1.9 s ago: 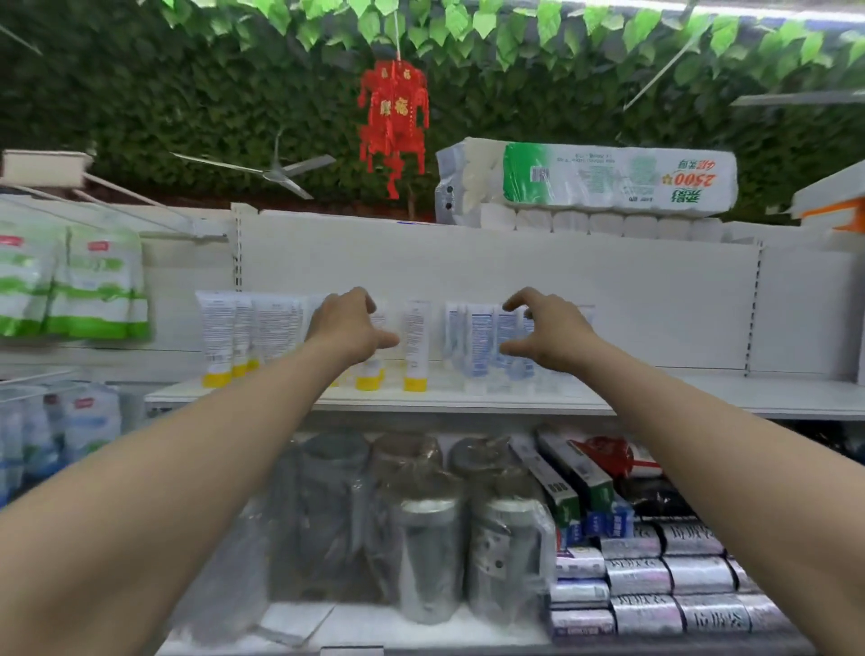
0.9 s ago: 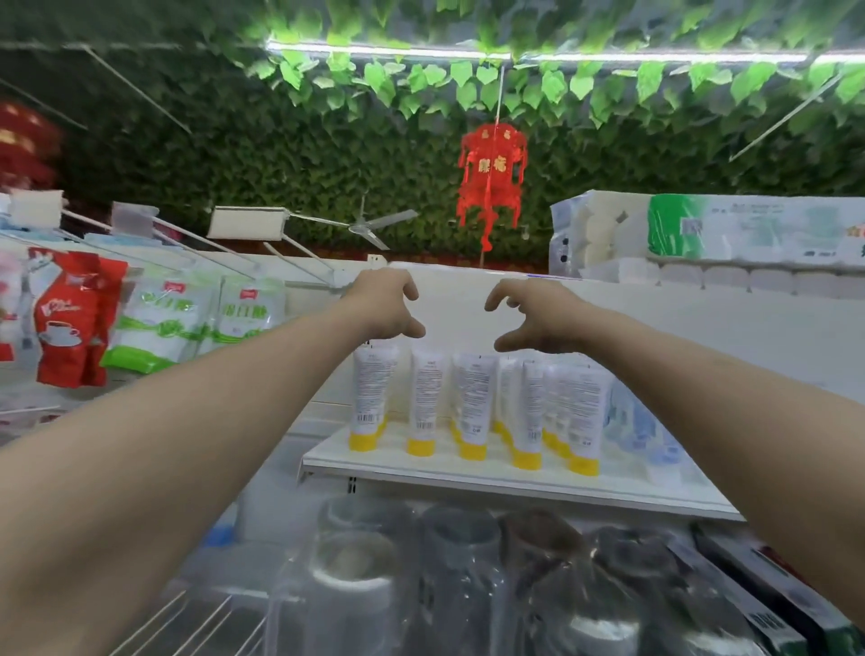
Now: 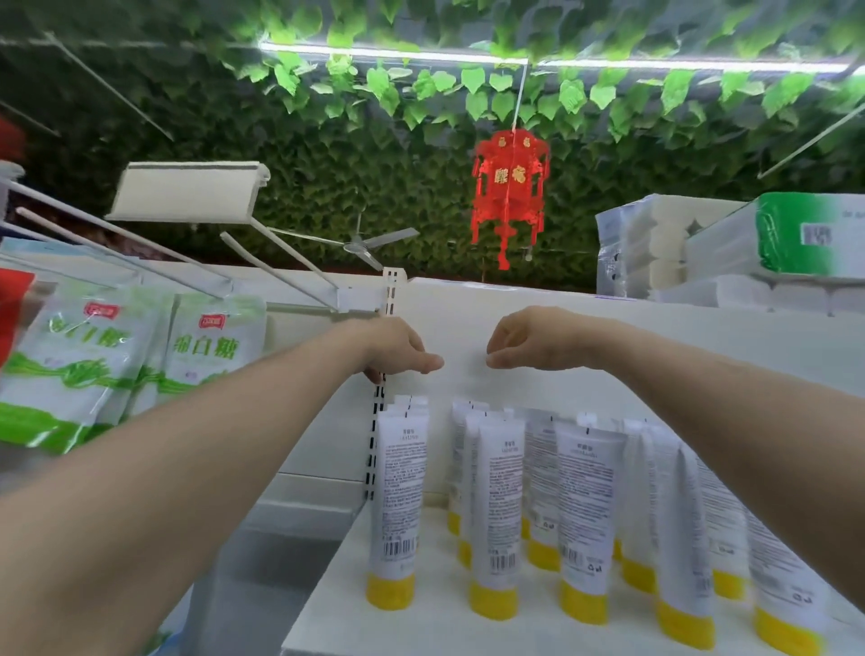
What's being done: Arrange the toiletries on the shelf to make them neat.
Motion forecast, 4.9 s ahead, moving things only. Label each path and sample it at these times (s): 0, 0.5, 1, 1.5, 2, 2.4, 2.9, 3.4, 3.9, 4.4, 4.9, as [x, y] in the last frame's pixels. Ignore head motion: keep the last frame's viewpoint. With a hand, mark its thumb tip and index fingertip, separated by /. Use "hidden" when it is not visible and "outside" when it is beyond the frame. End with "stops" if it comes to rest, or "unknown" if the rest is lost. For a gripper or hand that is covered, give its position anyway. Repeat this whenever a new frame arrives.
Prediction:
white tube with yellow cap: hidden [448, 447] [449, 445] [470, 400] [468, 400] [471, 403] [474, 405] [452, 447] stops
left hand: [447, 359]/[423, 367] [443, 355]/[424, 388] [440, 363]/[421, 399] [433, 349]/[420, 396] [416, 381]/[424, 396] [407, 399]/[419, 399] [414, 397]/[414, 394] [412, 395]/[413, 394] [414, 396]/[413, 394] [418, 396]/[420, 395] [445, 366]/[432, 397]
right hand: [483, 359]/[490, 354] [459, 370]/[466, 377] [450, 386]/[462, 404] [451, 366]/[470, 393] [474, 388]/[466, 388] [478, 398]/[469, 395] [479, 402]/[474, 399] [469, 404]/[470, 398] [466, 403]/[469, 394] [462, 392]/[469, 385] [452, 379]/[459, 400]

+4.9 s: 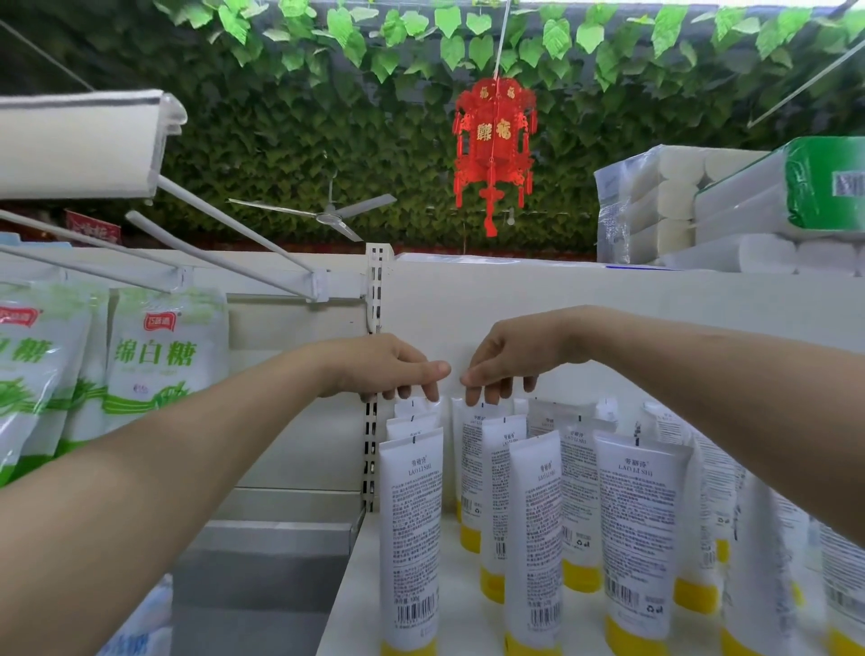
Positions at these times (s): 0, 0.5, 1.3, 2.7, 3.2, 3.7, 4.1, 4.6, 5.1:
white tube with yellow cap: [409, 426] [409, 426] [409, 426] [409, 426] [440, 461] [443, 477] [446, 490] [446, 498] [447, 497]
white tube with yellow cap: [414, 407] [422, 409] [436, 410] [440, 412] hidden hidden hidden hidden hidden
left hand: [451, 362]/[436, 398] [449, 352]/[425, 401] [432, 405]/[426, 404] [436, 406]/[431, 402] [458, 385]/[436, 417] [444, 393]/[427, 422] [434, 417]/[431, 417] stops
right hand: [459, 376]/[468, 399] [464, 375]/[480, 402] [479, 409]/[482, 401] [472, 408]/[480, 401] [461, 384]/[490, 413] [470, 399]/[492, 420] [475, 416]/[495, 412] [490, 428]/[505, 419] [491, 429]/[494, 418]

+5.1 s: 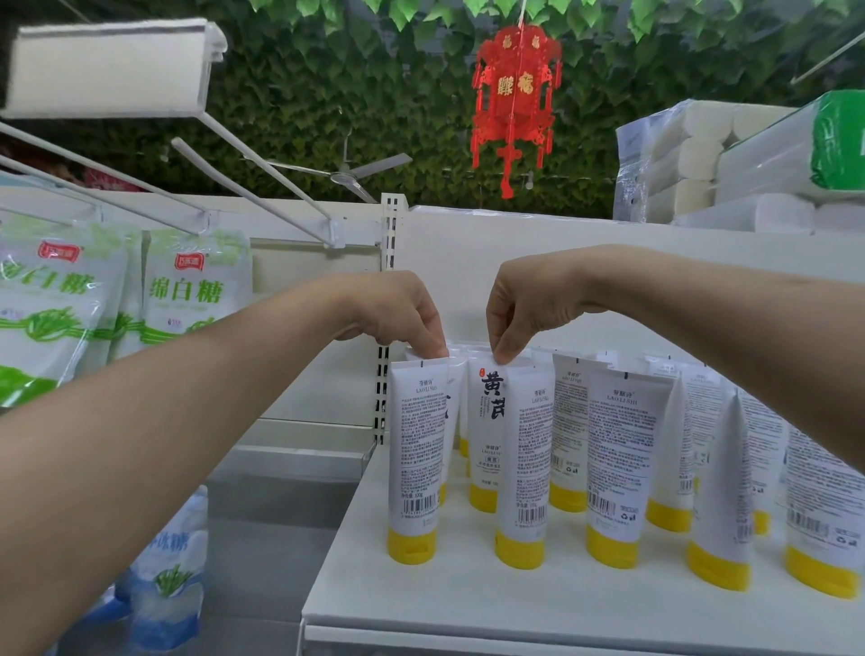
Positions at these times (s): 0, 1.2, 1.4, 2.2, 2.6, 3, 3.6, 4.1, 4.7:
white tube with yellow cap: [418, 460] [418, 460] [418, 460] [449, 467] [449, 467] [443, 463] [435, 457] [444, 460] [442, 458]
white tube with yellow cap: [450, 422] [413, 453] stops
left hand: [446, 357]/[436, 357] [467, 315]/[459, 325] [465, 325]/[454, 353] [456, 340]/[445, 372] [445, 369]/[432, 364] [444, 369]/[434, 362] [435, 366]/[425, 358] [444, 366]/[436, 358] [443, 366]/[434, 357]
right hand: [493, 365]/[496, 355] [473, 326]/[508, 335] [470, 331]/[514, 344] [504, 360]/[550, 378] [513, 373]/[533, 357] [513, 380]/[525, 357] [506, 376]/[517, 358] [510, 375]/[519, 359] [513, 373]/[520, 358]

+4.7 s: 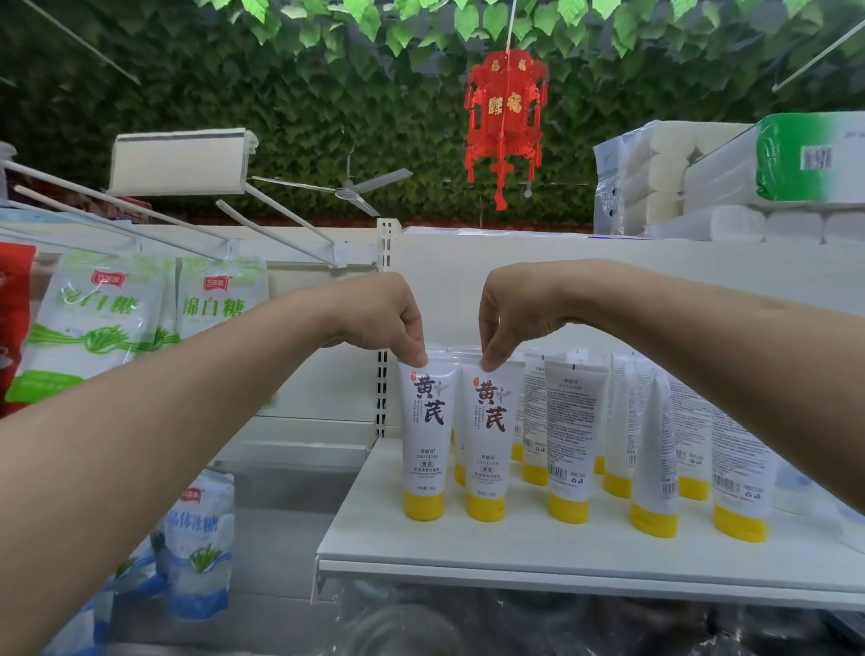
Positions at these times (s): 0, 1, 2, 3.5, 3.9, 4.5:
left hand: [425, 363]/[418, 356] [427, 364]/[419, 359] [422, 365]/[413, 360] [554, 285]/[549, 276] [553, 311]/[535, 315] [549, 322]/[525, 341]
right hand: [481, 366]/[487, 355] [483, 369]/[485, 357] [481, 367]/[487, 354] [622, 297]/[607, 270] [609, 306]/[602, 301] [568, 333]/[569, 347]

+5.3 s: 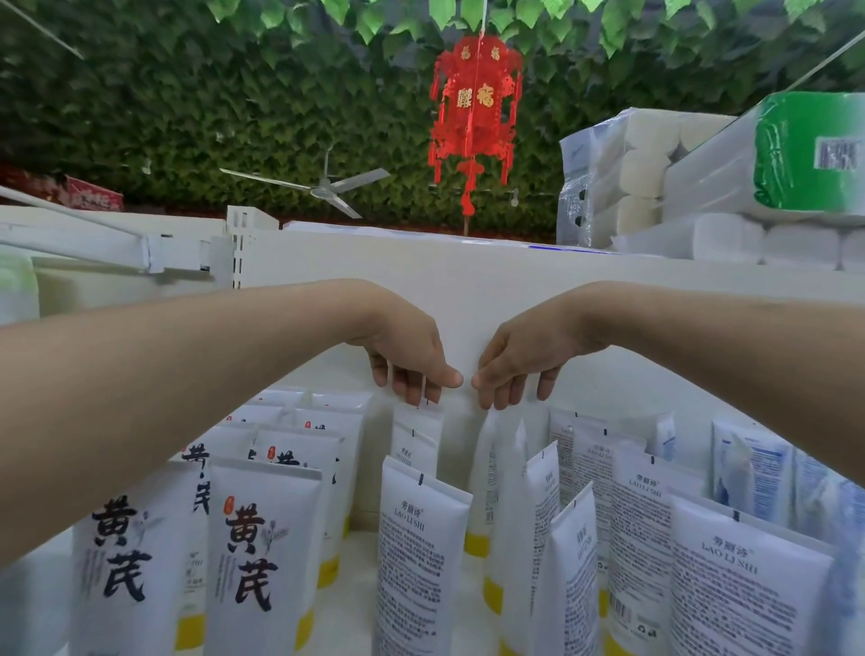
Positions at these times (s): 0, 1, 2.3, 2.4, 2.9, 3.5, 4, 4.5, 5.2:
white tube with yellow cap: [416, 425] [416, 425] [416, 425] [416, 425] [416, 425] [428, 423] [446, 444] stops
white tube with yellow cap: [508, 514] [508, 514] [508, 514] [508, 514] [508, 514] [505, 516] [495, 500] stops
white tube with yellow cap: [419, 408] [444, 448] [444, 444] [444, 443] [446, 446] [454, 451] stops
left hand: [464, 376]/[435, 398] [447, 401]/[430, 385] [431, 394]/[427, 385] [429, 393]/[427, 385] [442, 400]/[424, 382] [438, 407]/[399, 409] [433, 421]/[424, 394] [435, 419]/[434, 401] [431, 421]/[430, 406]
right hand: [473, 379]/[484, 406] [483, 411]/[480, 392] [484, 408]/[486, 379] [486, 408]/[487, 379] [475, 409]/[491, 388] [493, 431]/[534, 433] [509, 436]/[512, 396] [510, 427]/[510, 396] [514, 428]/[510, 411]

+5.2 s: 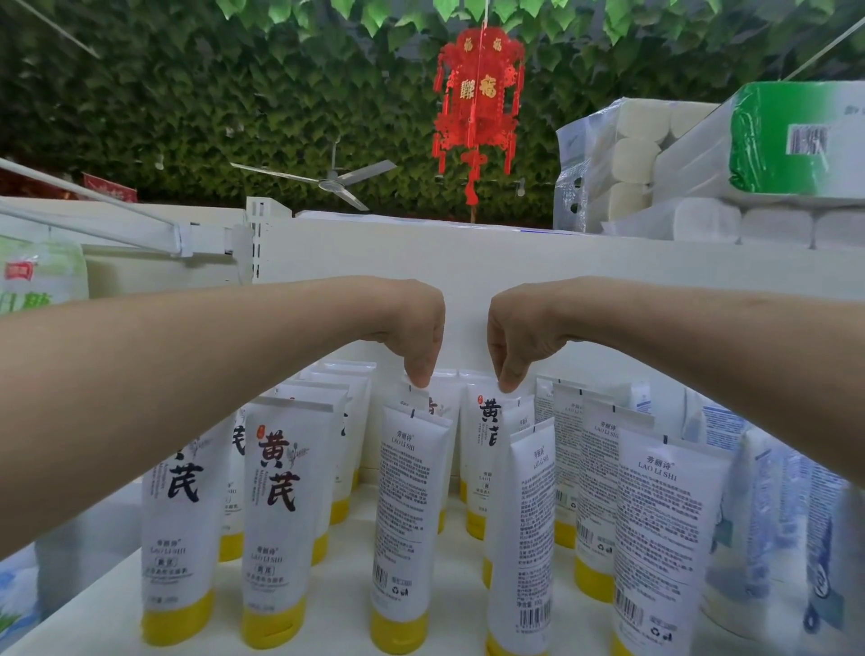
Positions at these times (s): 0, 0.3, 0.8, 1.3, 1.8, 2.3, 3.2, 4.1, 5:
white tube with yellow cap: [408, 529] [408, 529] [408, 529] [408, 529] [408, 529] [408, 529] [408, 529] [408, 529] [398, 513]
white tube with yellow cap: [524, 541] [524, 541] [524, 541] [524, 541] [524, 541] [524, 541] [524, 541] [524, 541] [538, 530]
white tube with yellow cap: [408, 398] [408, 398] [408, 398] [426, 405] [453, 475] [449, 480] [449, 485] [446, 494] [446, 494]
white tube with yellow cap: [501, 473] [501, 473] [501, 473] [499, 486] [495, 482] [494, 481] [491, 486] [493, 493] [493, 493]
left hand: [427, 383]/[426, 370] [421, 387]/[423, 376] [447, 363]/[411, 357] [439, 394]/[393, 395] [440, 397]/[427, 376] [427, 402]/[424, 385] [420, 401]/[420, 388] [453, 376]/[425, 361] [435, 416]/[404, 392]
right hand: [499, 389]/[498, 376] [497, 388]/[496, 375] [478, 362]/[504, 363] [483, 402]/[523, 406] [497, 409]/[508, 386] [506, 408]/[505, 398] [504, 407]/[507, 396] [482, 376]/[508, 371] [521, 444]/[535, 424]

